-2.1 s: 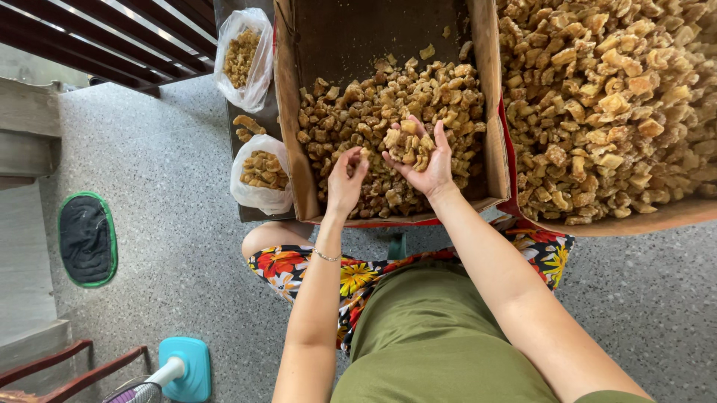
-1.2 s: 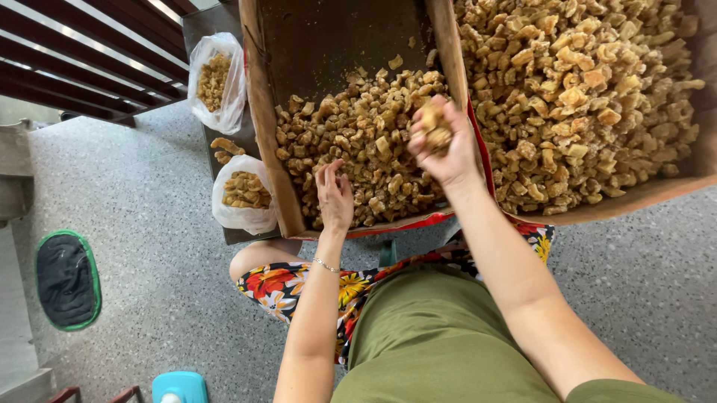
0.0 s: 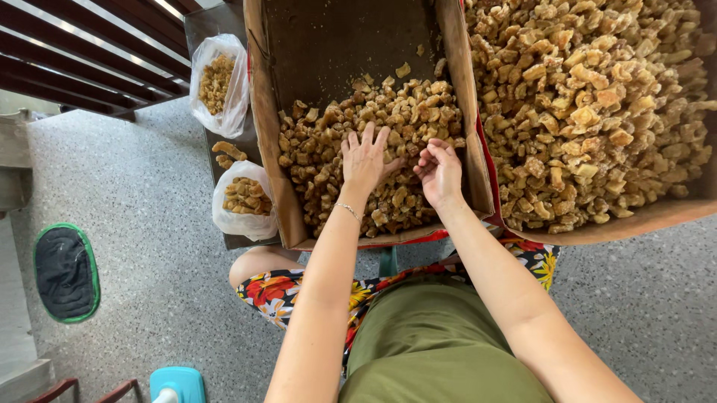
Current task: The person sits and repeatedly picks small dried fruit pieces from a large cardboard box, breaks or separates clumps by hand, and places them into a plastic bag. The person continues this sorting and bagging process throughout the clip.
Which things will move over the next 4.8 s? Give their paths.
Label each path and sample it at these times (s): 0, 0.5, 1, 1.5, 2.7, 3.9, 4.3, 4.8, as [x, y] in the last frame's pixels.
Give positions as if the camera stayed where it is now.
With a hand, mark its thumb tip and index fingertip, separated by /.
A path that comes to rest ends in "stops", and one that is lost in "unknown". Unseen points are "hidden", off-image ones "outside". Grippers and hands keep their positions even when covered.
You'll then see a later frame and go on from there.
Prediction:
handful of golden dried fruit pieces: hidden [362, 183] [371, 185] [381, 183] [387, 176] [381, 177] [382, 180] [384, 185]
left hand: [401, 162]/[385, 126] [371, 194]/[363, 159] [374, 172]/[364, 158] [358, 193]/[358, 174] [374, 188]/[373, 170] [362, 181]/[362, 173] [346, 174]/[361, 166] [370, 163]/[383, 155]
right hand: [432, 147]/[432, 143] [419, 148]/[416, 147] [401, 150]/[371, 156] [410, 149]/[378, 153] [406, 148]/[372, 150] [395, 152]/[373, 158] [395, 150]/[371, 157] [393, 151]/[373, 170]

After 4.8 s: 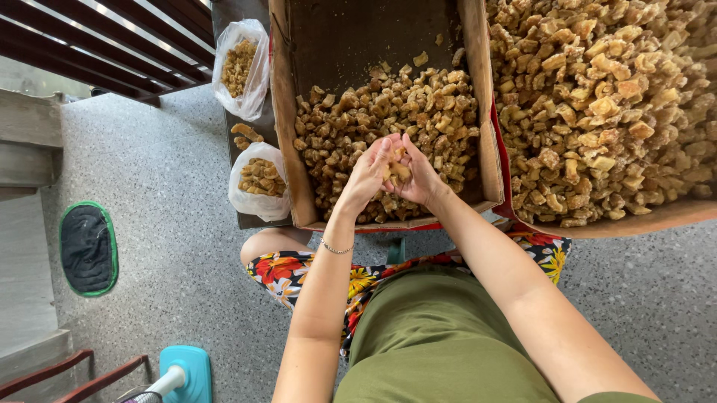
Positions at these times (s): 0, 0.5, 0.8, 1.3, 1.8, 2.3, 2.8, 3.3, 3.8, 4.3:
handful of golden dried fruit pieces: [397, 167] [397, 163] [399, 158] [423, 140] [413, 145] [410, 149] [410, 148] [413, 150] [415, 148] [536, 93]
left hand: [384, 141]/[398, 136] [378, 141]/[389, 126] [348, 143]/[350, 132] [374, 176]/[367, 157] [375, 160]/[369, 146] [394, 159]/[399, 142] [389, 158]/[387, 141] [399, 162]/[398, 141] [356, 173]/[353, 159] [363, 177]/[363, 162]
right hand: [408, 134]/[387, 152] [411, 129]/[378, 142] [426, 125]/[392, 133] [448, 118]/[421, 113] [433, 121]/[407, 119] [433, 121]/[396, 123] [437, 121]/[401, 122] [436, 122]/[403, 122] [436, 120]/[408, 119] [563, 64]/[542, 70]

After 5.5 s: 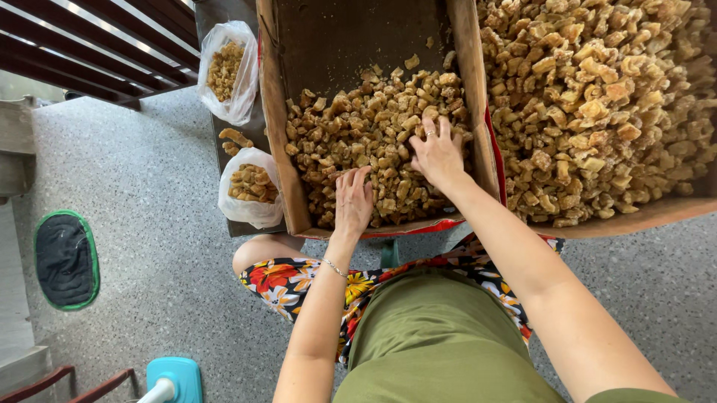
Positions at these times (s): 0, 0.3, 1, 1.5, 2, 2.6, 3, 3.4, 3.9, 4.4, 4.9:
handful of golden dried fruit pieces: hidden hidden [380, 167] [384, 167] [386, 160] [386, 163] [392, 159] [403, 163] [387, 168] [385, 175] [392, 168]
left hand: [368, 185]/[367, 167] [367, 183]/[367, 166] [366, 174]/[364, 165] [383, 178]/[378, 158] [314, 182]/[313, 177] [236, 184]/[226, 180] [351, 169]/[345, 143] [351, 172]/[348, 151] [359, 156]/[368, 148] [370, 159]/[363, 156] [367, 162]/[373, 153]
right hand: [415, 164]/[417, 144] [418, 140]/[419, 129] [395, 150]/[376, 149] [402, 143]/[372, 150] [393, 147]/[388, 152] [394, 154]/[382, 143] [402, 150]/[393, 139] [408, 139]/[395, 138] [400, 140]/[379, 143] [379, 161]/[369, 155] [406, 137]/[379, 142]

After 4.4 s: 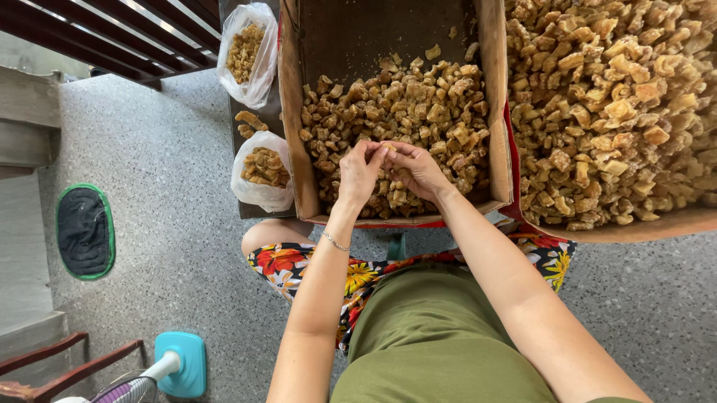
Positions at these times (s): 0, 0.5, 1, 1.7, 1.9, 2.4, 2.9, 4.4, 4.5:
handful of golden dried fruit pieces: [399, 166] [406, 158] [407, 156] [421, 151] [422, 151] [410, 156] [416, 152] [409, 150] [410, 150]
left hand: [385, 148]/[378, 145] [381, 151]/[388, 143] [382, 141]/[380, 113] [377, 164]/[381, 151] [383, 162]/[384, 151] [396, 143]/[405, 153] [391, 137]/[405, 139] [382, 148]/[379, 132] [366, 138]/[376, 139]
right hand: [393, 151]/[383, 145] [423, 128]/[395, 132] [432, 125]/[396, 132] [437, 124]/[422, 128] [441, 125]/[420, 126] [427, 125]/[399, 130] [431, 125]/[406, 124] [430, 125]/[397, 125] [431, 125]/[399, 126]

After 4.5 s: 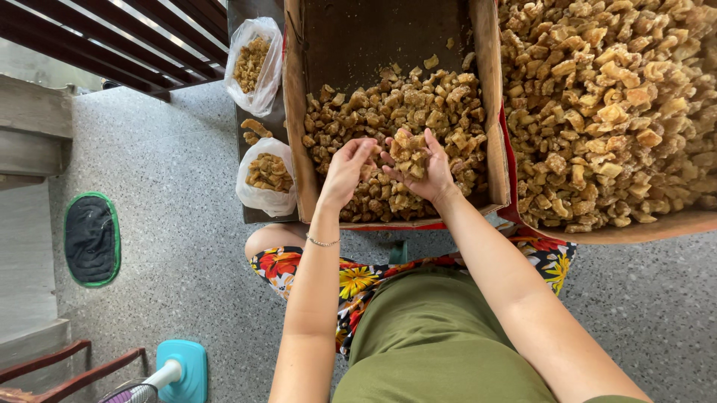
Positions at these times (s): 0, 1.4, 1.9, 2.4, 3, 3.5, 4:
handful of golden dried fruit pieces: [409, 154] [410, 154] [410, 155] [414, 151] [631, 7] hidden hidden
handful of golden dried fruit pieces: hidden hidden hidden hidden hidden [366, 166] [385, 166]
left hand: [366, 143]/[376, 143] [381, 156]/[384, 145] [389, 159]/[392, 139] [406, 202]/[392, 160] [406, 207]/[398, 162] [370, 165]/[368, 160] [366, 135]/[392, 137]
right hand: [430, 130]/[398, 131] [431, 129]/[399, 127] [426, 130]/[402, 128] [437, 127]/[414, 119] outside [434, 113]/[427, 118] [416, 132]/[386, 140]

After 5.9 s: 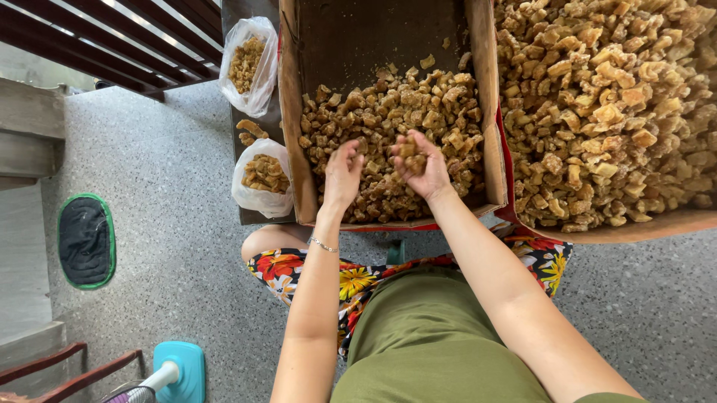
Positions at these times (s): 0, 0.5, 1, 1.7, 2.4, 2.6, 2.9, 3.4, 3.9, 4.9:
handful of golden dried fruit pieces: [411, 154] [418, 153] [398, 169] [396, 164] [401, 164] [399, 162] [401, 166] [408, 161] [596, 40] hidden
left hand: [364, 156]/[359, 141] [382, 185]/[386, 163] [380, 170]/[393, 154] [361, 144]/[381, 146] [383, 167]/[384, 132] [377, 164]/[374, 140] [386, 161]/[380, 135] [350, 170]/[346, 154] [350, 171]/[346, 159] [356, 144]/[322, 115]
right hand: [417, 132]/[407, 135] [433, 130]/[419, 129] [407, 136]/[380, 144] [408, 138]/[394, 139] [415, 134]/[389, 139] [412, 136]/[389, 136] [406, 139]/[384, 140] [413, 136]/[403, 131] outside/[612, 13] [415, 142]/[407, 141]

